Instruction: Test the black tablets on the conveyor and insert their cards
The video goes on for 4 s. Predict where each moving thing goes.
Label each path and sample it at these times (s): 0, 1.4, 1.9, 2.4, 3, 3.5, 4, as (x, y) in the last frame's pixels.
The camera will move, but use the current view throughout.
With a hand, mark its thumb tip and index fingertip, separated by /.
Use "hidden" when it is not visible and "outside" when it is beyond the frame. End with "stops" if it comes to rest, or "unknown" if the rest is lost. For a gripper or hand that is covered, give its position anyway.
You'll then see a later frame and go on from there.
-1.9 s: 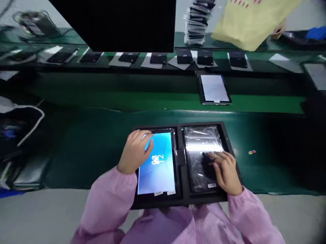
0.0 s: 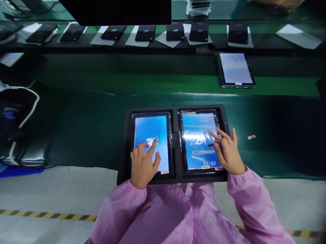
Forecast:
small card: (211, 144) hidden (226, 142) (223, 147) hidden hidden hidden
left hand: (155, 151)/(157, 138) (137, 140)/(142, 133) (137, 153)/(143, 146) (168, 158)/(164, 145) (126, 167)/(129, 156) (128, 180)/(135, 164) (135, 183)/(142, 168)
right hand: (214, 142)/(211, 144) (233, 170)/(229, 170) (231, 143)/(229, 143) (226, 150)/(225, 151) (225, 164)/(222, 166) (222, 169)/(221, 173) (221, 169)/(218, 171)

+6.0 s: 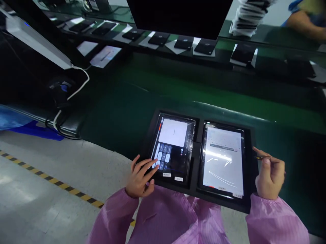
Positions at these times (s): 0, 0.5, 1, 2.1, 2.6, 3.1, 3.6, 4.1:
black tablet: (173, 148) (170, 151) (171, 146) (161, 145) (150, 143) (151, 144) (153, 141) (154, 139)
small card: (259, 158) (255, 138) (247, 124) (181, 114) (163, 116) (164, 117) (164, 118) hidden
left hand: (153, 177)/(160, 167) (174, 126)/(176, 122) (168, 119)/(177, 122) (177, 118)/(171, 118) (162, 107)/(157, 112) (164, 105)/(159, 112) (165, 104)/(159, 111) (167, 103)/(161, 109)
right hand: (261, 159)/(263, 163) (254, 137)/(257, 138) (256, 125)/(256, 124) (184, 109)/(184, 114) (163, 112)/(165, 116) (164, 112)/(166, 118) (165, 114)/(168, 120) (163, 114)/(171, 120)

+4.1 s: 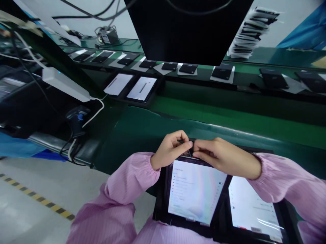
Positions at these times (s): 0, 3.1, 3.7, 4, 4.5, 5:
black tablet: (195, 190) hidden (195, 141) stops
black tablet: (253, 207) (253, 207) (293, 196) (321, 209) (316, 216) outside
right hand: (193, 153)/(201, 159) (313, 191)/(307, 187) outside outside outside outside

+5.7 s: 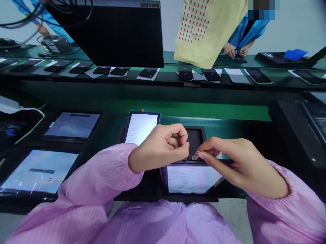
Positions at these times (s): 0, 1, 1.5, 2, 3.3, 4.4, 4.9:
black foam tray: (159, 178) (159, 178) (159, 178) (164, 168) (166, 169) (166, 169) (160, 155)
black tablet: (194, 176) (195, 178) (194, 173) (185, 137) stops
left hand: (189, 150)/(182, 146) (186, 150)/(177, 151) (184, 142)/(174, 141) (177, 97)/(175, 93) (146, 164)/(122, 143) (177, 161)/(167, 137) unknown
right hand: (202, 156)/(200, 160) (198, 158)/(196, 167) (200, 155)/(194, 147) (196, 103)/(196, 109) unknown

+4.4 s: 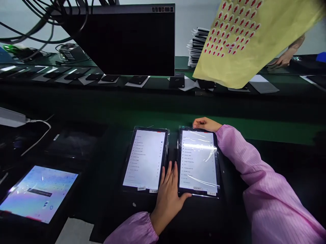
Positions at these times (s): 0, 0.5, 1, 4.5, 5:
black foam tray: (173, 193) (168, 176) (164, 162) (279, 128) (279, 128)
small card: hidden (228, 123) (216, 166) hidden (278, 228)
black foam tray: hidden outside outside (193, 221) (178, 208)
right hand: (193, 127)/(196, 128) (227, 119)/(224, 128) (221, 161)/(214, 164) unknown

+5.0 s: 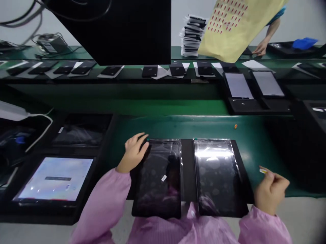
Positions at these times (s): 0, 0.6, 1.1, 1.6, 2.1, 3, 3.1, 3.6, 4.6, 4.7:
small card: (263, 171) (235, 154) (236, 155) (238, 172) (208, 186) (240, 177) (242, 172) (229, 164) (235, 165) (227, 160)
black tablet: (158, 178) (166, 168) (162, 171) stops
left hand: (145, 144)/(148, 139) (175, 144)/(175, 138) (178, 143)/(179, 139) (158, 154)/(157, 144) (145, 181)/(143, 170) (162, 204)/(164, 190) (152, 179)/(155, 168) (150, 151)/(152, 142) (144, 169)/(145, 167) (147, 154)/(151, 146)
right hand: (265, 173)/(265, 177) (240, 154)/(237, 156) (240, 155)/(238, 157) (240, 172)/(236, 169) (216, 185)/(212, 187) (245, 179)/(241, 174) (245, 174)/(242, 169) (231, 165)/(228, 163) (239, 167)/(237, 167) (230, 161)/(227, 159)

